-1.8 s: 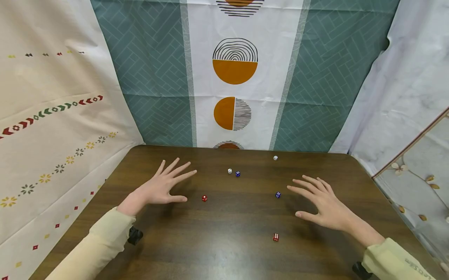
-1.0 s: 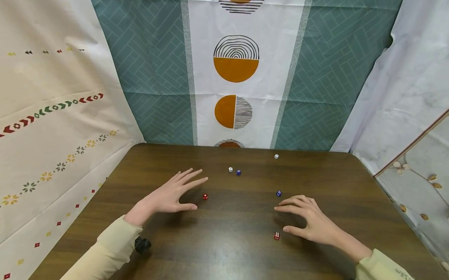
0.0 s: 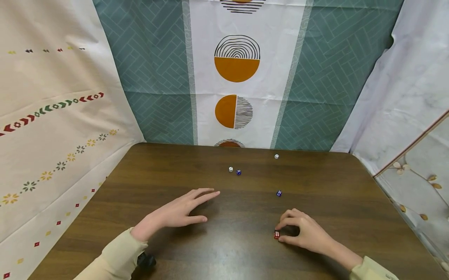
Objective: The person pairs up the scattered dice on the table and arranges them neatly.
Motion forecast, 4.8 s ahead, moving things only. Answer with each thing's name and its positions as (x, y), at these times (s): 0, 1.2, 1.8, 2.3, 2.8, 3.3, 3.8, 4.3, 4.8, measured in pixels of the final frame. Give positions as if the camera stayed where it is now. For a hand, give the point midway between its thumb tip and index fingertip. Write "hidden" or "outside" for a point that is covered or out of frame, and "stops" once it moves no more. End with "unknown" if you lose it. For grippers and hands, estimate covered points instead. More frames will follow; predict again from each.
red die: (276, 235) (262, 226) (256, 219) stops
left hand: (210, 207) (230, 214) (246, 218) (250, 217) stops
right hand: (275, 236) (261, 227) (255, 220) stops

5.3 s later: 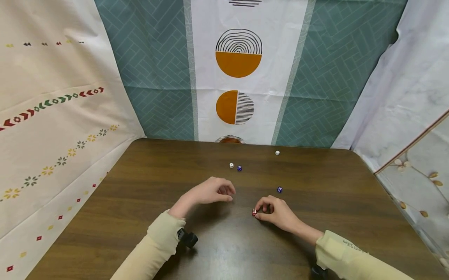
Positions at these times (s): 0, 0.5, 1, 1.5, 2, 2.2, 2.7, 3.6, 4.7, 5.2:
red die: (206, 192) (206, 191) (206, 192) (211, 195) (222, 201) (224, 201) (234, 207) (248, 212) stops
left hand: (232, 197) (207, 192) (204, 193) (208, 196) (219, 202) (222, 203) (231, 209) (245, 213) stops

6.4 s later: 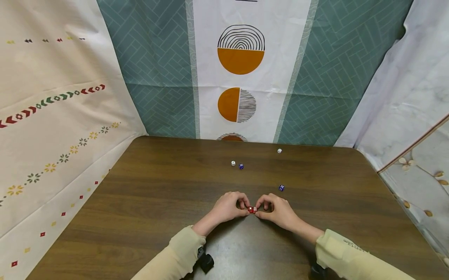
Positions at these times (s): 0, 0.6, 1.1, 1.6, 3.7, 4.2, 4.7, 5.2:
blue die: (281, 187) (281, 187) (281, 187) (281, 188) (255, 199) stops
right hand: (254, 212) (270, 186) (281, 188) (280, 190) (254, 200) (254, 200) unknown

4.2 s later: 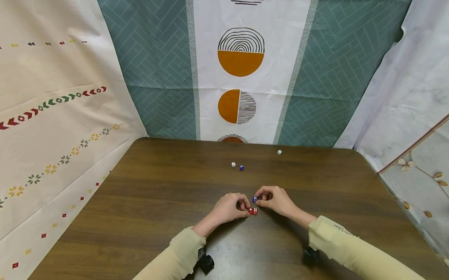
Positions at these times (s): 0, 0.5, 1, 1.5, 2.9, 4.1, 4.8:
blue die: (241, 168) (241, 168) (241, 168) (241, 168) (242, 173) (246, 196) (250, 199)
left hand: (247, 212) (247, 212) (244, 209) (237, 173) (239, 174) (244, 197) (247, 200)

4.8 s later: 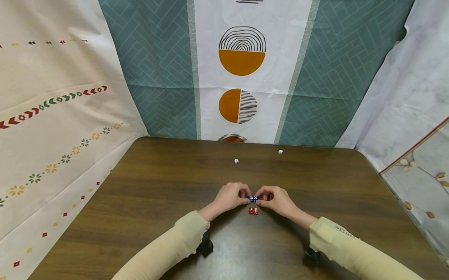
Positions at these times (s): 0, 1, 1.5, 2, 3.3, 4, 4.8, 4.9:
left hand: (248, 200) (249, 200) (249, 200) (248, 200) (249, 200) (234, 177) (235, 162) (235, 162)

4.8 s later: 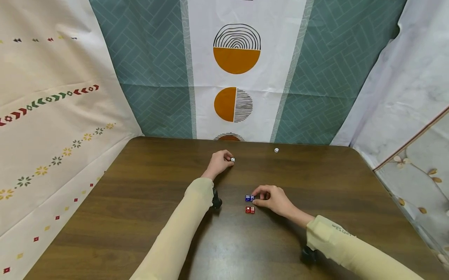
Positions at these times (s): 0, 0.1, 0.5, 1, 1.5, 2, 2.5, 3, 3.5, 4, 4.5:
white die: (232, 159) (232, 160) (234, 162) (240, 170) (246, 179) (247, 187) stops
left hand: (231, 161) (231, 161) (232, 163) (238, 171) (243, 180) (245, 188) stops
right hand: (250, 201) (250, 201) (250, 201) (250, 200) (251, 201) (251, 200) (251, 200) (251, 200) (251, 200) (251, 201) (260, 184)

